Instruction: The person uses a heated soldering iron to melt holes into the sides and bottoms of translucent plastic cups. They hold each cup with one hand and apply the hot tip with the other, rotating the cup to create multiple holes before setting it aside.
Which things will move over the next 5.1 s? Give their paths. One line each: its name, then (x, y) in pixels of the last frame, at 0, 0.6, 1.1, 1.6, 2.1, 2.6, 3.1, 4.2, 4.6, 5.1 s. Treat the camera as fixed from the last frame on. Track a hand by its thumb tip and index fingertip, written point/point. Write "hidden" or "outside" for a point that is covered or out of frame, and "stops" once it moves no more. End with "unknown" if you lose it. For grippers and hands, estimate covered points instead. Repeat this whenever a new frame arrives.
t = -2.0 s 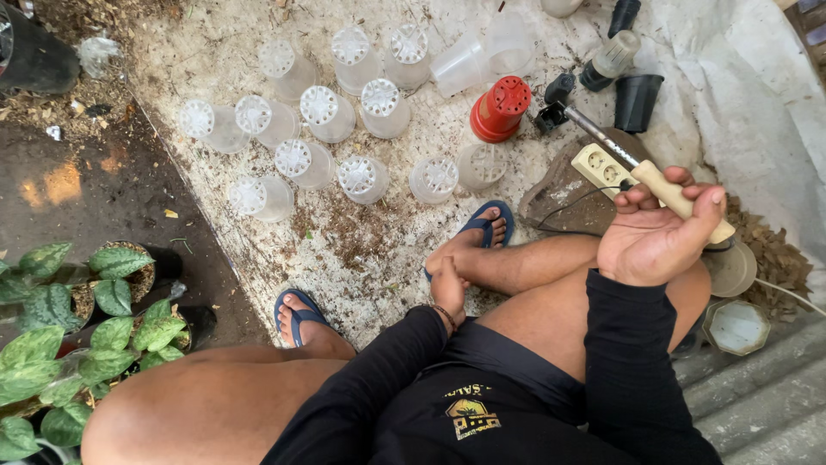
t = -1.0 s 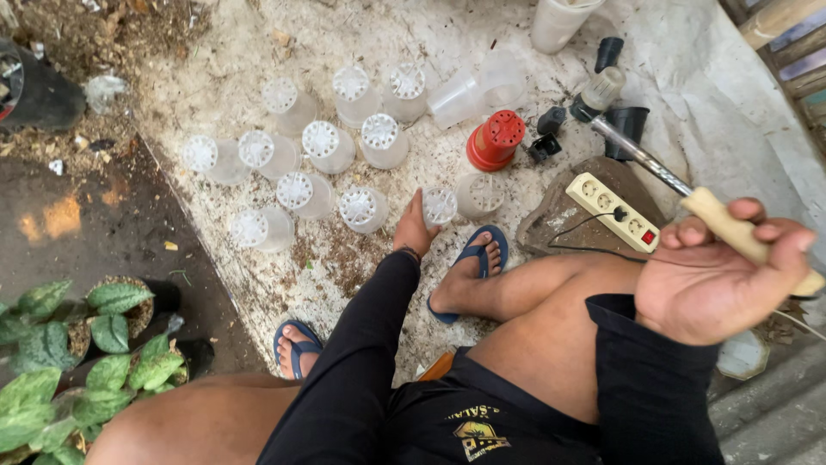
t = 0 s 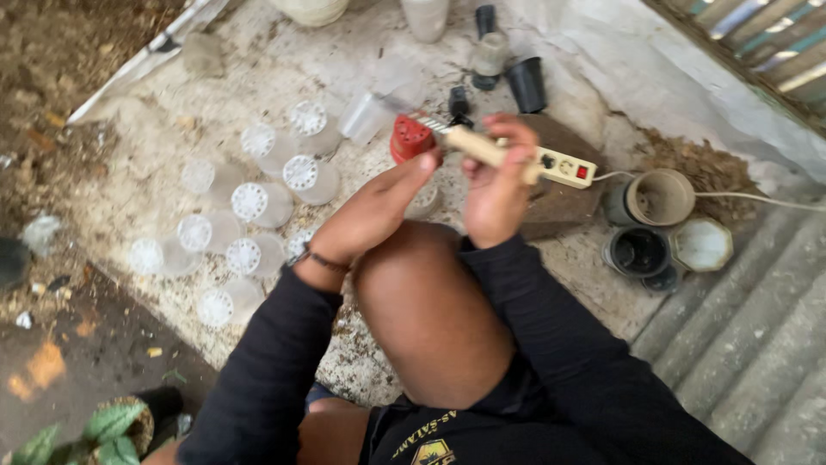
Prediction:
soldering iron with cream handle: (454, 136) (387, 110) (367, 103) (370, 101) (380, 101) (382, 112) (379, 112) (386, 110) stops
left hand: (427, 162)/(444, 150) (405, 122)/(414, 119) (384, 120)/(394, 110) (386, 115)/(403, 105) (400, 112)/(414, 109) (402, 119)/(413, 117) (400, 122)/(409, 115) (406, 115)/(416, 113) stops
right hand: (530, 151)/(499, 132) (450, 248)/(452, 243) (439, 250)/(437, 251) (450, 237)/(447, 247) (461, 228)/(450, 239) (454, 227)/(446, 236) (448, 214)/(440, 225) (458, 207)/(451, 225) (459, 209)/(452, 230) (460, 215)/(453, 230)

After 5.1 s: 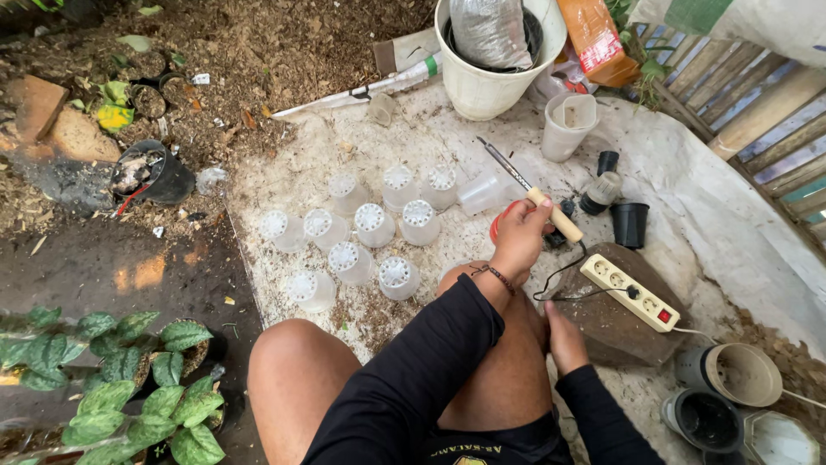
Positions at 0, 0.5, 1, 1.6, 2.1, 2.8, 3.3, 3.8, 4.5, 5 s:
right hand: (552, 306)/(538, 319) (549, 314)/(537, 330) (550, 323)/(537, 345) (553, 329)/(541, 354) (554, 332)/(539, 355) (559, 320)/(542, 338) (554, 335)/(544, 357) (551, 334)/(538, 353) (555, 343)/(544, 360) (535, 332)/(525, 342)

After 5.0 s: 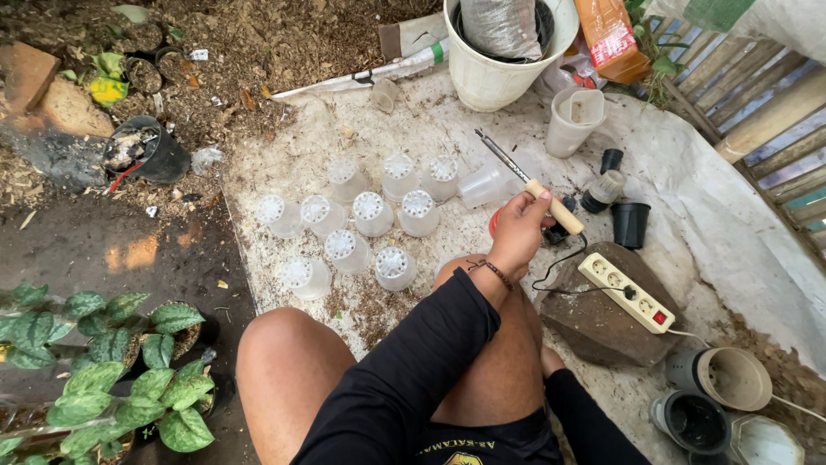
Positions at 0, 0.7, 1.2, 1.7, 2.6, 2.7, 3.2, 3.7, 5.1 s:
right hand: (531, 328)/(520, 338) (543, 314)/(528, 336) (539, 317)/(524, 338) (539, 315)/(522, 335) (542, 307)/(527, 329) (540, 313)/(533, 333) (537, 314)/(522, 333) (537, 307)/(521, 329) (522, 306)/(505, 325)

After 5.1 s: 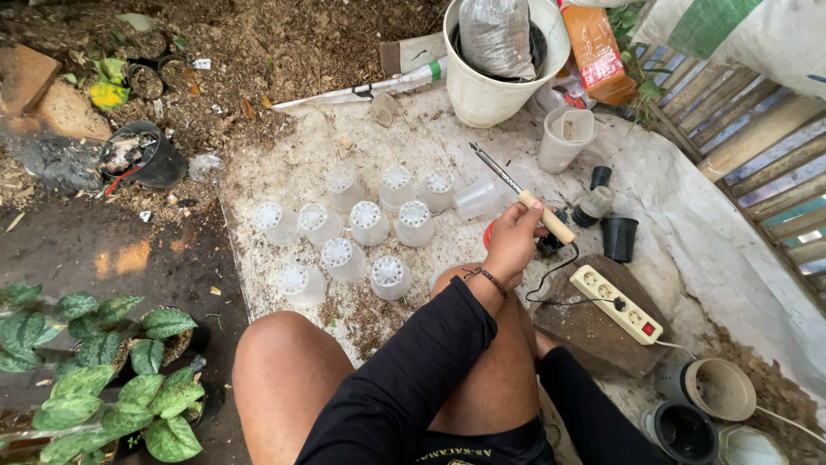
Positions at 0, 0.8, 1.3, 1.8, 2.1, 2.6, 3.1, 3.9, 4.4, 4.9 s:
right hand: (518, 313)/(501, 332) (528, 296)/(506, 315) (522, 293)/(508, 301) (521, 292)/(507, 301) (497, 304)/(486, 309) (506, 298)/(496, 304) (510, 297)/(500, 304) (491, 295)/(480, 299) stops

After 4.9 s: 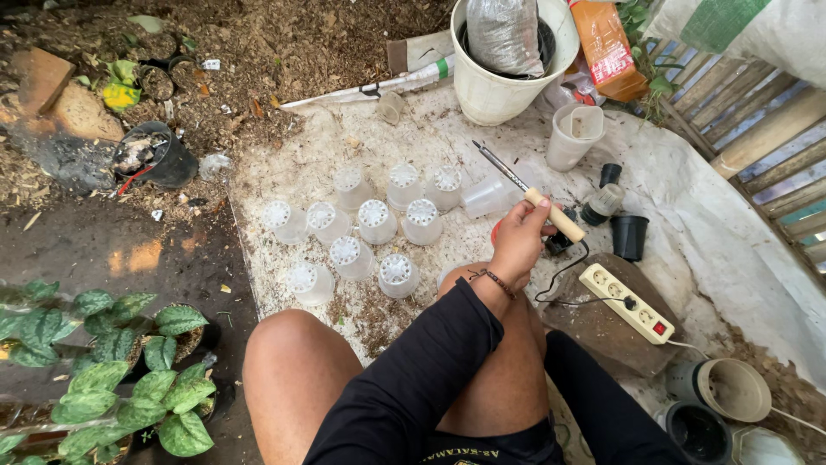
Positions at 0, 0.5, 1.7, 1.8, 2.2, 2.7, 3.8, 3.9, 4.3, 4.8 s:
soldering iron with cream handle: (529, 192) (548, 198) (617, 188) (616, 183) (604, 192) (581, 272) (550, 282) (546, 281) (537, 286) (541, 288)
translucent plastic cup: hidden (452, 281) (452, 281) (423, 231) (442, 189) (389, 209) (409, 224) stops
left hand: (545, 200)/(554, 206) (563, 207)/(566, 221) (424, 275)/(405, 226) (426, 266)/(409, 223) (440, 254)/(426, 198) (406, 314)/(415, 234) (417, 312)/(429, 235) stops
right hand: (498, 297)/(487, 302) (565, 252)/(594, 216) (688, 196)/(662, 209) (683, 193)/(657, 206) (681, 208)/(636, 206) (651, 279)/(613, 284) (610, 292)/(581, 280) (605, 292)/(574, 277) (594, 298)/(568, 281) (596, 298)/(570, 285)

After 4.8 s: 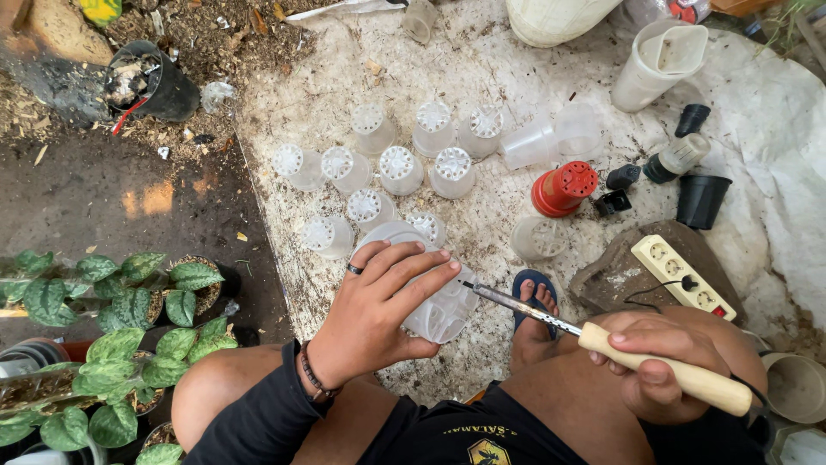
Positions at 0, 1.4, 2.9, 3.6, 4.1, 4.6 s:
soldering iron with cream handle: (585, 335) (587, 347) (596, 355) (577, 355) (582, 351) (591, 363)
left hand: (427, 344)/(453, 266) (430, 344)/(451, 265) (426, 340)/(441, 256) (423, 342)/(445, 261) (426, 342)/(447, 260) (426, 335)/(435, 252)
right hand: (658, 367)/(623, 337) (666, 387)/(627, 354) (675, 390)/(637, 362) (642, 395)/(615, 365) (644, 384)/(618, 358) (664, 393)/(635, 371)

